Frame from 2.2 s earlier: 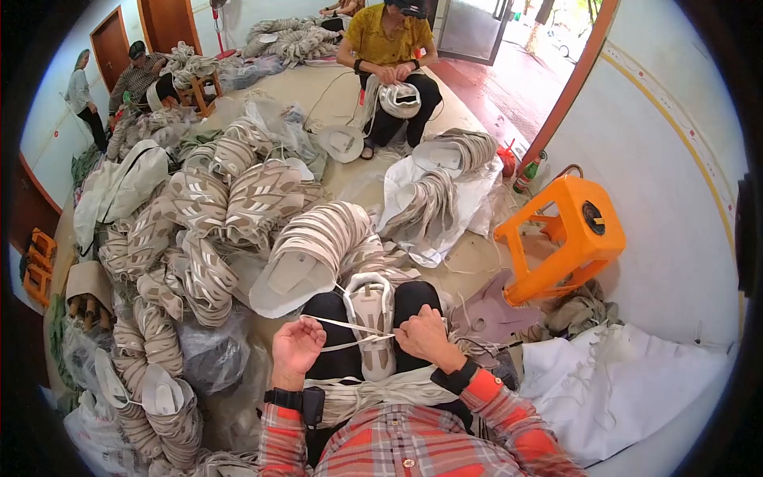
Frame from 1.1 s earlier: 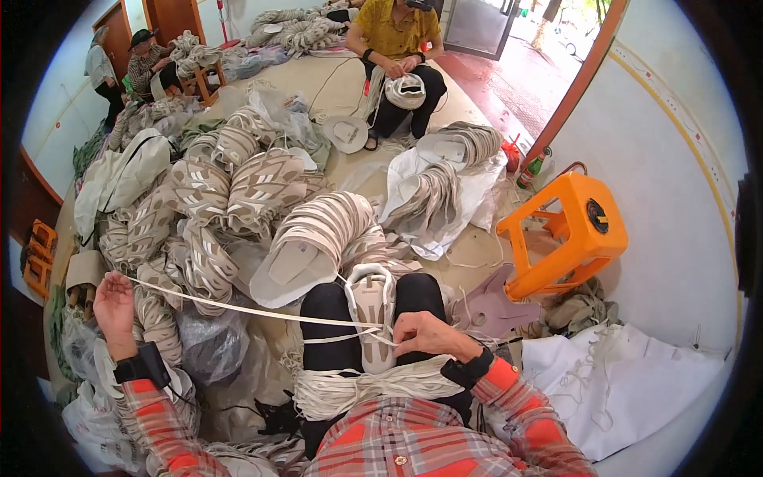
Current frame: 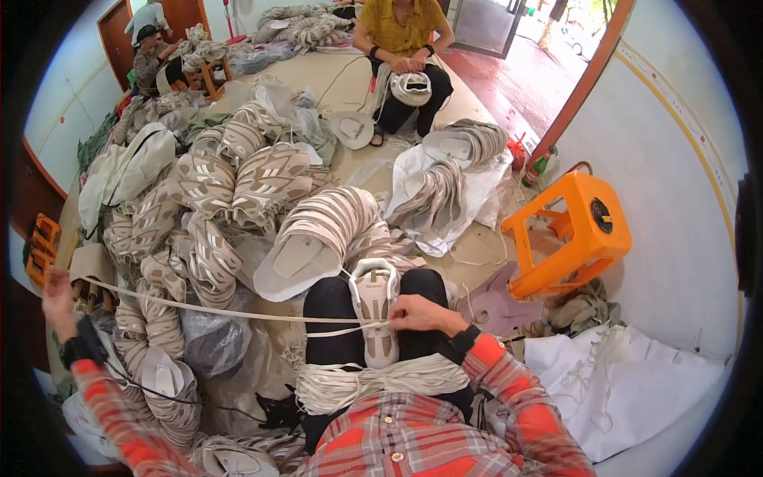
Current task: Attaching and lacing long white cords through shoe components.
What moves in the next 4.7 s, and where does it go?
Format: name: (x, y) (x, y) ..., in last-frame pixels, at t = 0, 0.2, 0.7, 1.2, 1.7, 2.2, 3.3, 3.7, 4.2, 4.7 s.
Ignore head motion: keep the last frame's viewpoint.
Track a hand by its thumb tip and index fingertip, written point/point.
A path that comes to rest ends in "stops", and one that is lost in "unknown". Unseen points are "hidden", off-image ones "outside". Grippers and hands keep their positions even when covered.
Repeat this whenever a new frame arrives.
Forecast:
long white shoelace: (244, 315) (230, 307) (219, 326) (355, 340) (352, 328) (370, 331) (463, 284) (496, 286) (392, 310) (392, 308)
left hand: (45, 275)/(46, 262) (40, 262)/(42, 247) (44, 236)/(49, 220) (352, 319)/(354, 317) (356, 318)/(350, 321) (364, 323)/(358, 323) (350, 327)/(358, 320) (355, 331)/(355, 323) (379, 314)/(380, 306) (385, 312)/(387, 307)
right hand: (390, 324)/(389, 318) (387, 315)/(387, 308) (346, 338)/(350, 333) (378, 321)/(376, 314) (370, 324)/(364, 315) (371, 321)/(369, 324) (604, 224)/(603, 225) (680, 216)/(676, 217) (406, 311)/(405, 306) (401, 316)/(400, 311)

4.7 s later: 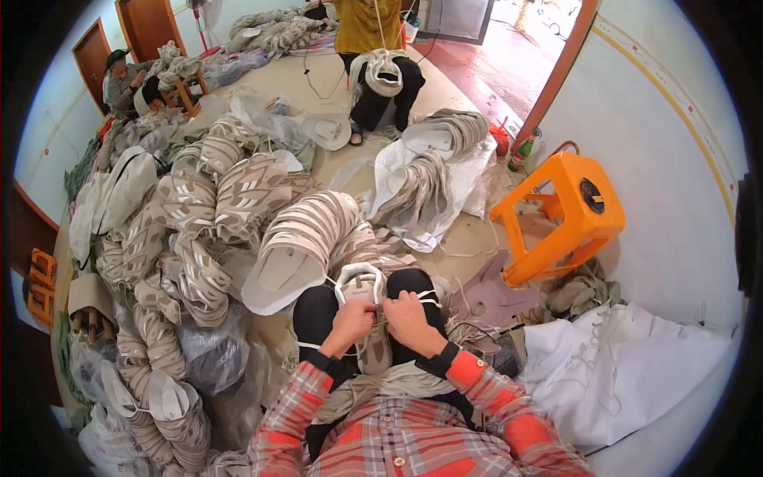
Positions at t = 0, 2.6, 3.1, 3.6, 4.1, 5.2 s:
long white shoelace: (379, 312) (370, 320) (370, 318) (378, 313) (342, 345) (296, 326)
left hand: (373, 317)/(374, 311) (356, 296)/(362, 286) (360, 295)/(365, 287) (359, 286)/(360, 287) (355, 319)/(363, 314) (221, 336)/(220, 335)
right hand: (389, 319)/(388, 314) (376, 309)/(377, 305) (375, 312)/(376, 304) (359, 318)/(350, 309) (325, 443)/(314, 438) (363, 292)/(364, 285)

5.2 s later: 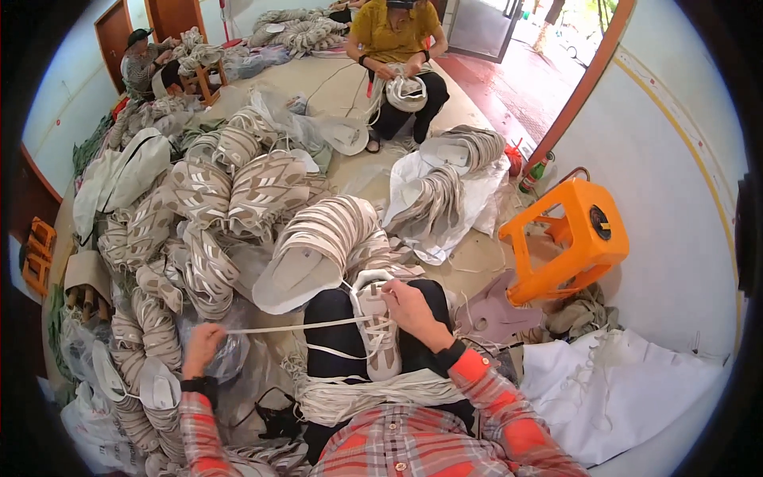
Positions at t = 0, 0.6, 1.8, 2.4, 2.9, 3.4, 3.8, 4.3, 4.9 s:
long white shoelace: (304, 327) (283, 385) (366, 336) (365, 336) (359, 318) (433, 295) (410, 325) (395, 313) (381, 319)
left hand: (227, 330)/(226, 328) (253, 324)/(256, 317) (355, 322)/(350, 324) (356, 328)/(351, 327) (311, 333)/(320, 338) (347, 320)/(348, 300) (392, 334)/(395, 326) (381, 310)/(383, 306) (355, 286)/(352, 286)
right hand: (379, 299)/(380, 292) (328, 433)/(327, 427) (371, 310)/(364, 314) (366, 317)/(364, 320) (396, 269)/(399, 270) (578, 249)/(578, 251) (428, 303)/(426, 299) (397, 313)/(396, 308) (399, 334)/(402, 330)

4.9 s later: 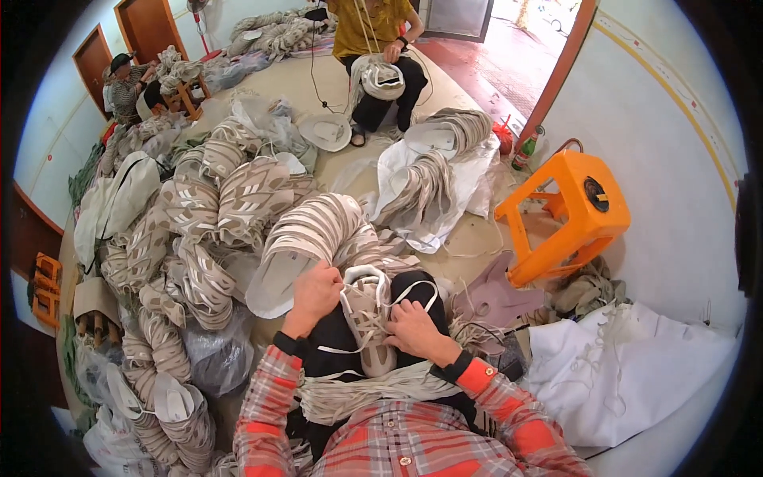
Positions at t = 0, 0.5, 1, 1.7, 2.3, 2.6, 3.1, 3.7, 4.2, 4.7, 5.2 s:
long white shoelace: (372, 316) (350, 306) (272, 307) (352, 333) (355, 329) (355, 328) (346, 311) (358, 309) (363, 300) stops
left hand: (341, 285)/(339, 285) (274, 298)/(278, 302) (151, 297)/(155, 291) (340, 308)/(338, 307) (341, 309)/(340, 312) (342, 308)/(339, 313) (297, 320)/(302, 314) (331, 327)/(335, 323) (332, 319)/(328, 325) (319, 320)/(329, 315) (326, 315)/(328, 315)
right hand: (392, 330)/(395, 326) (405, 325)/(409, 322) (373, 297)/(370, 289) (371, 302)/(369, 297) (358, 305)/(354, 301) (355, 305)/(355, 304) (384, 263)/(381, 266) (367, 252)/(362, 248) (436, 233)/(432, 236) (439, 243)/(435, 243) (436, 253)/(433, 254)

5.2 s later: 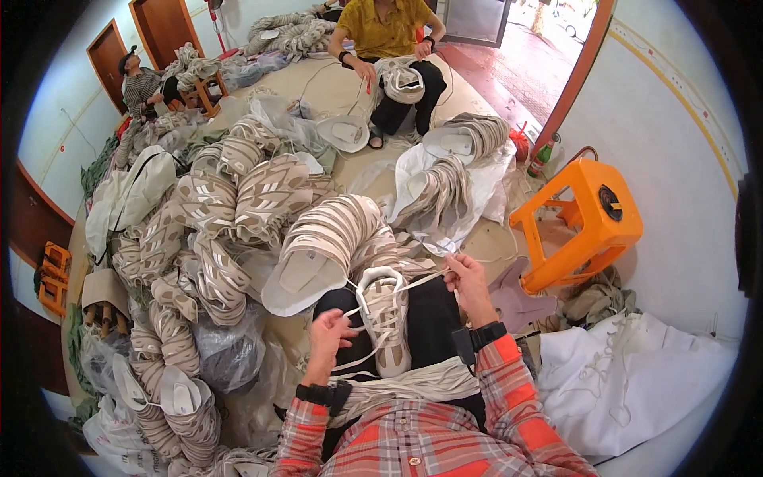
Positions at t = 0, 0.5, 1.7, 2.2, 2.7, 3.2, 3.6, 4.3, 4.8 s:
long white shoelace: (384, 301) (383, 301) (378, 319) (356, 331) (277, 384) (256, 442) (376, 360) (378, 331) (380, 317)
beige and white shoe upper: (386, 321) (386, 321) (386, 321) (386, 321) (382, 322) (367, 326) (387, 319) (383, 315) (384, 300)
left hand: (341, 314)/(343, 314) (359, 306)/(350, 308) (377, 343)/(374, 333) (327, 329)/(324, 330) (166, 432)/(167, 433) (143, 402)/(144, 403) (358, 340)/(358, 342) (376, 330)/(372, 334) (384, 324)/(383, 326)
right hand: (452, 256)/(450, 256) (451, 262)/(450, 264) (461, 284)/(461, 279) (387, 329)/(382, 323) (381, 318)/(385, 324) (361, 431)/(357, 426) (386, 340)/(386, 333) (393, 344)/(382, 331) (391, 323)/(393, 332)

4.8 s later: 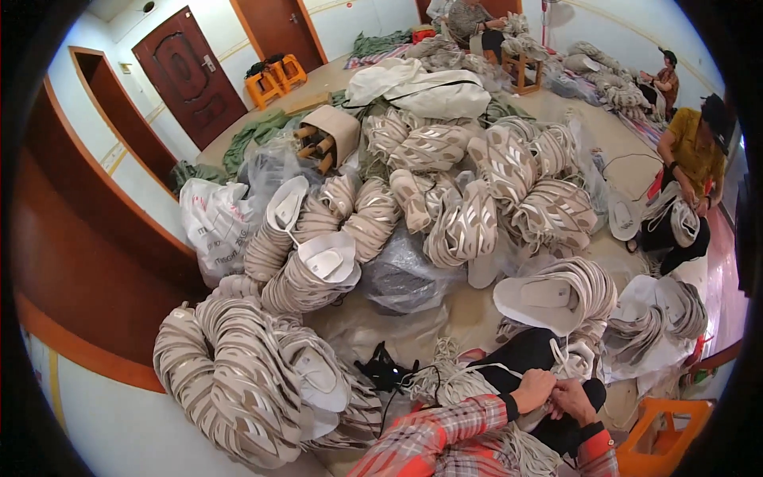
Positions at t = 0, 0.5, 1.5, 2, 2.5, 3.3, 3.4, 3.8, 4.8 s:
long white shoelace: (554, 379) (542, 383) (579, 391) (598, 422) (591, 447) (558, 391) (559, 390) (561, 384) (562, 391)
beige and white shoe upper: (572, 372) (558, 381) (561, 386) (561, 386) (559, 388) (552, 388) (553, 388) (560, 378) (561, 383)
left hand: (549, 386)/(546, 386) (535, 392)/(537, 385) (541, 372)/(536, 374) (529, 395)/(523, 395) (544, 391)/(552, 383) (547, 396)/(548, 399) (548, 395)/(549, 398) (556, 389)/(554, 389) (557, 367)/(560, 362)
right hand: (556, 391)/(549, 397) (548, 392)/(540, 393) (636, 402)/(635, 401) unknown

